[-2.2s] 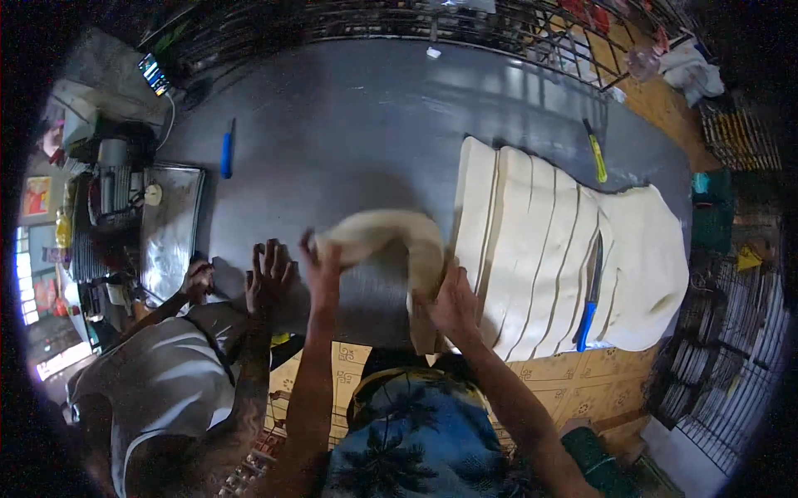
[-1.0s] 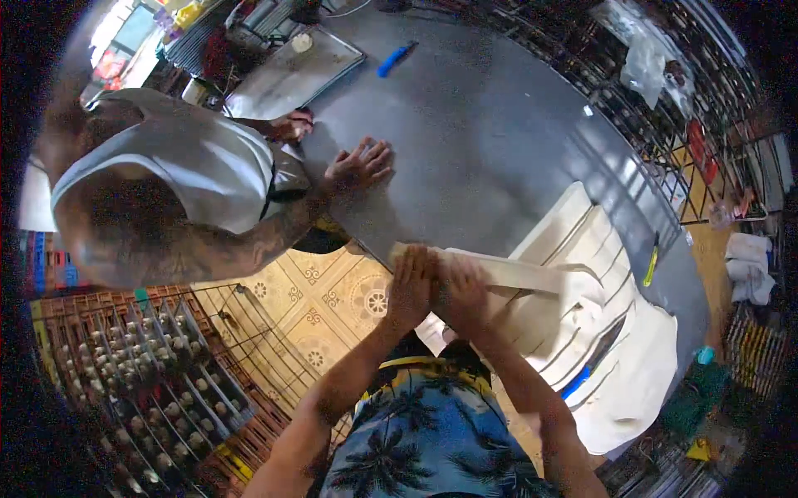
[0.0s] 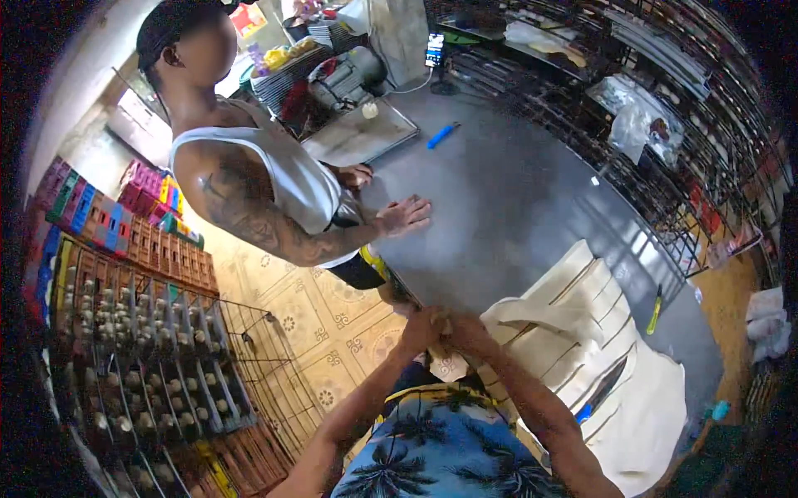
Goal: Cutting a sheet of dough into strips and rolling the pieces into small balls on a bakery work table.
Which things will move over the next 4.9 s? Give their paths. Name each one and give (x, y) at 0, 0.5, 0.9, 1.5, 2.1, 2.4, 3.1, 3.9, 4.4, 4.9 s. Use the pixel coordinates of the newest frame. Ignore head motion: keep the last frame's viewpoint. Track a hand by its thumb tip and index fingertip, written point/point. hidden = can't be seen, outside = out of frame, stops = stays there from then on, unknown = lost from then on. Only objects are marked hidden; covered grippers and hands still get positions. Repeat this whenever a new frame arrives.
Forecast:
long dough strip: (530, 311) (539, 313) (538, 313) (543, 318) (547, 317) (541, 321) (537, 336) (551, 323) (555, 322) (553, 342)
small dough piece: hidden hidden (448, 313) (450, 204) (450, 204) hidden hidden hidden hidden hidden
small dough piece: hidden hidden hidden hidden (447, 293) (454, 231) (455, 206) (455, 206) hidden hidden
small dough piece: hidden hidden hidden hidden hidden hidden hidden (475, 315) (474, 308) (458, 198)
left hand: (442, 318)/(442, 310) (443, 302)/(444, 290) (451, 312)/(449, 303) (455, 312)/(451, 300) (464, 303)/(454, 295) (456, 271)/(446, 246) (467, 305)/(462, 305) (489, 315)/(483, 310) (485, 308)/(474, 302) (487, 317)/(488, 298)
right hand: (440, 333)/(445, 313) (443, 317)/(448, 300) (450, 337)/(456, 326) (451, 323)/(454, 309) (456, 329)/(465, 317) (456, 294)/(465, 280) (463, 327)/(472, 319) (483, 328)/(489, 313) (480, 330)/(484, 327) (484, 321)/(484, 300)

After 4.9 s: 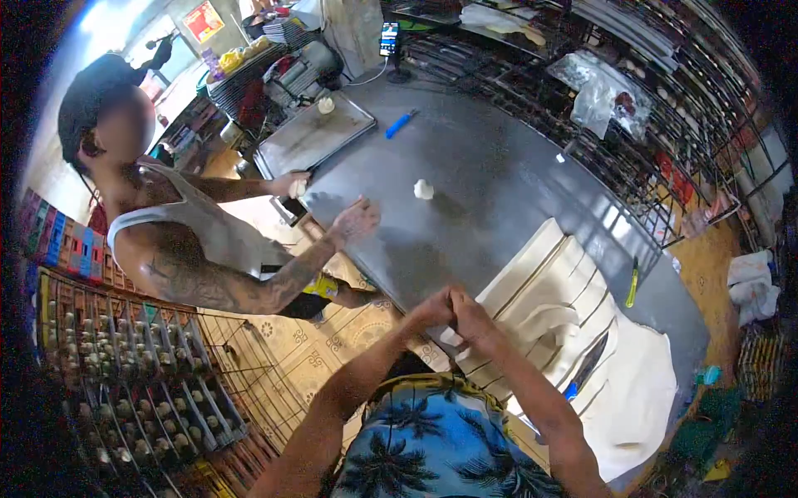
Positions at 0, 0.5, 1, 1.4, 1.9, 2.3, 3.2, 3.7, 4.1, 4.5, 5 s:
long dough strip: (530, 324) (533, 323) (521, 321) (523, 321) (519, 318) (519, 328) (514, 324) (525, 325) (516, 340) (508, 331) (515, 329)
small dough piece: hidden (457, 298) (427, 219) (427, 200) stops
small dough piece: hidden hidden hidden hidden hidden hidden (435, 228) (441, 172) stops
small dough piece: hidden hidden hidden hidden hidden hidden hidden hidden (457, 291) (449, 256) (438, 215)
left hand: (460, 304)/(459, 285) (464, 291)/(458, 293) (445, 273)/(436, 250) (471, 297)/(467, 294) (453, 287)/(443, 285) (461, 316)/(462, 298) (457, 258)/(440, 235) (480, 296)/(473, 297) (463, 295)/(465, 286) (458, 314)/(457, 295) (480, 311)/(478, 300)
right hand: (456, 309)/(455, 288) (459, 317)/(465, 308) (445, 306)/(450, 297) (464, 317)/(472, 291) (443, 330)/(452, 323) (455, 319)/(458, 301) (460, 292)/(468, 288) (472, 306)/(475, 298) (456, 330)/(464, 325) (456, 319)/(456, 302) (477, 318)/(486, 307)

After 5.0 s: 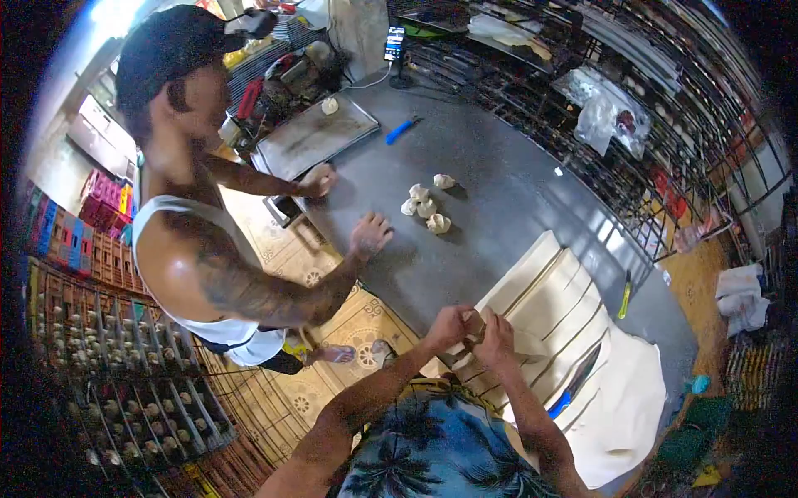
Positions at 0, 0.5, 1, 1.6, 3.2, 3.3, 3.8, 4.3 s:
long dough strip: (511, 339) (498, 338) (482, 334) (490, 339) (487, 300) (463, 323) (479, 326) (458, 329)
small dough piece: hidden (450, 278) (457, 194) stops
left hand: (477, 321)/(475, 310) (460, 280)/(450, 275) (474, 326)/(473, 311) (478, 305)/(471, 310) (456, 281)/(449, 263) (462, 315)/(463, 298) (477, 308)/(470, 308) (459, 288)/(448, 283)
right hand: (474, 328)/(483, 317) (462, 328)/(467, 319) (485, 337)/(484, 313) (466, 326)/(474, 321) (462, 303)/(472, 291) (454, 323)/(459, 298) (475, 325)/(478, 304) (448, 340)/(454, 335)

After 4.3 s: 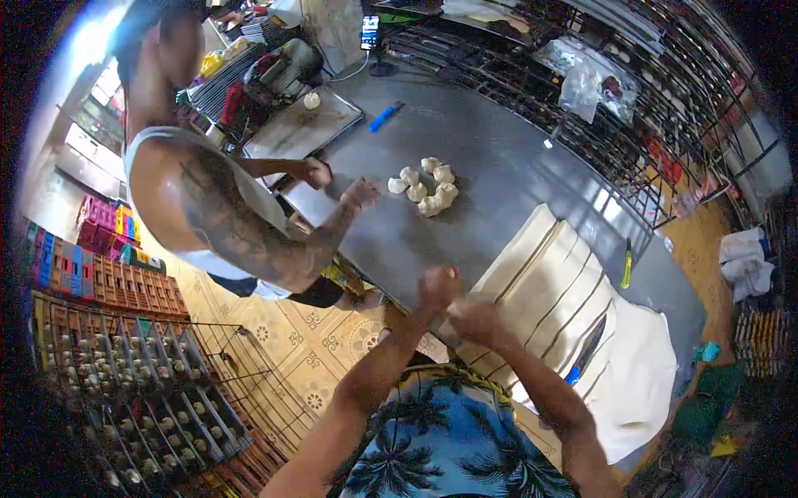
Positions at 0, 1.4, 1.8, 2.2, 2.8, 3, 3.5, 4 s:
long dough strip: (459, 311) (474, 281) (459, 321) (461, 315) (416, 329) (460, 288) (443, 302) (457, 307)
small dough piece: (451, 274) hidden (481, 210) stops
left hand: (456, 269)/(446, 265) (441, 255)/(427, 230) (463, 315)/(464, 308) (461, 293)/(457, 295) (443, 264)/(429, 252) (438, 270)/(430, 245) (445, 311)/(440, 306) (511, 227)/(510, 216)
right hand: (450, 323)/(456, 317) (452, 302)/(454, 282) (455, 328)/(459, 301) (451, 319)/(461, 288) (416, 338)/(421, 327) (442, 295)/(460, 279) (499, 316)/(515, 298) (507, 316)/(511, 304)

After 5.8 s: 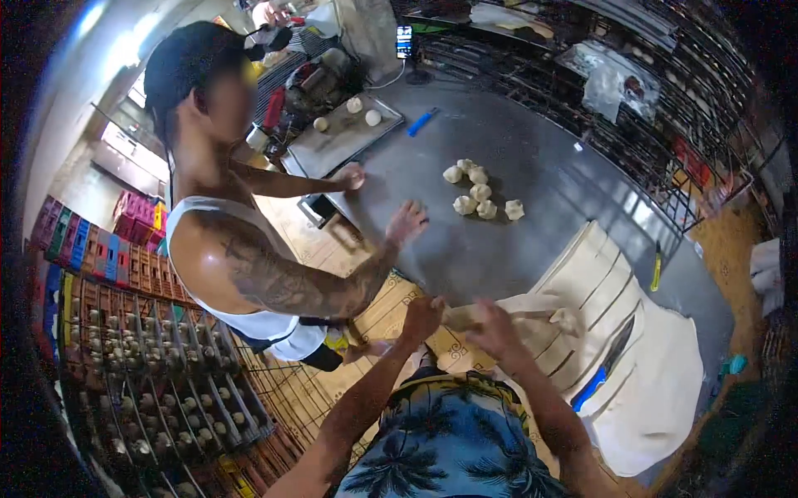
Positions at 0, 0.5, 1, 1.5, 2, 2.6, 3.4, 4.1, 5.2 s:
long dough strip: (511, 306) (522, 303) (516, 305) (519, 305) (522, 304) (525, 306) (526, 318) (526, 325) (527, 326)
left hand: (443, 303)/(442, 305) (465, 302)/(458, 298) (452, 304)/(455, 284) (455, 298)/(453, 290) (459, 283)/(455, 263) (475, 297)/(466, 293) (481, 305)/(484, 295) (488, 295)/(481, 292) (483, 284)/(472, 280)
right hand: (473, 322)/(479, 296) (461, 326)/(464, 324) (442, 306)/(444, 287) (453, 315)/(457, 298) (456, 304)/(456, 287) (463, 320)/(473, 302) (481, 324)/(487, 308) (476, 321)/(486, 314) (471, 327)/(476, 319)

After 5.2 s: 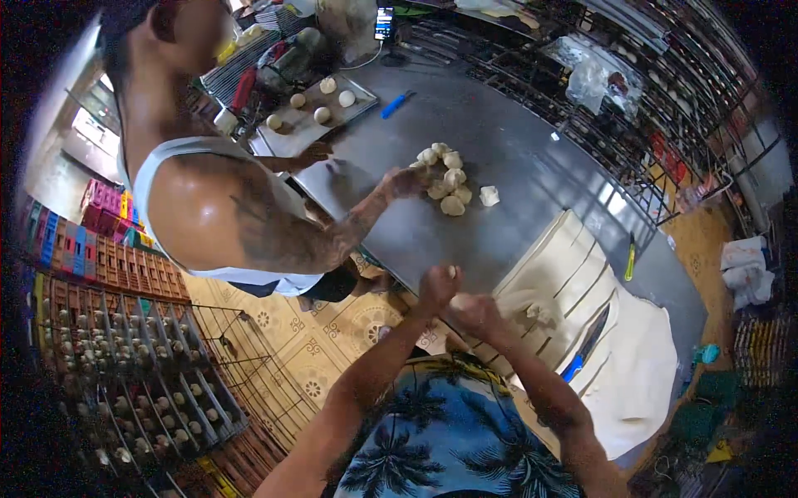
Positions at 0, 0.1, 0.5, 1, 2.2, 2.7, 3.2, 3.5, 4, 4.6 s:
long dough strip: (505, 314) (507, 325) (512, 314) (513, 314) (506, 316) (500, 294) (491, 307) (491, 314) (490, 307) (476, 303)
small dough piece: hidden hidden hidden hidden hidden hidden hidden (482, 303) (477, 264) (479, 205)
left hand: (457, 270)/(445, 266) (451, 255)/(436, 239) (468, 306)/(466, 291) (480, 288)/(473, 290) (490, 289)/(483, 287) (469, 248)/(458, 226) (485, 302)/(487, 288) (491, 305)/(489, 299) (487, 263)/(477, 259) (475, 300)/(472, 284)
right hand: (445, 315)/(450, 306) (440, 306)/(443, 295) (471, 320)/(470, 298) (470, 307)/(477, 297) (478, 307)/(488, 289) (475, 282)/(481, 269) (486, 313)/(489, 292) (487, 317)/(497, 292) (476, 305)/(481, 295) (478, 315)/(484, 288)

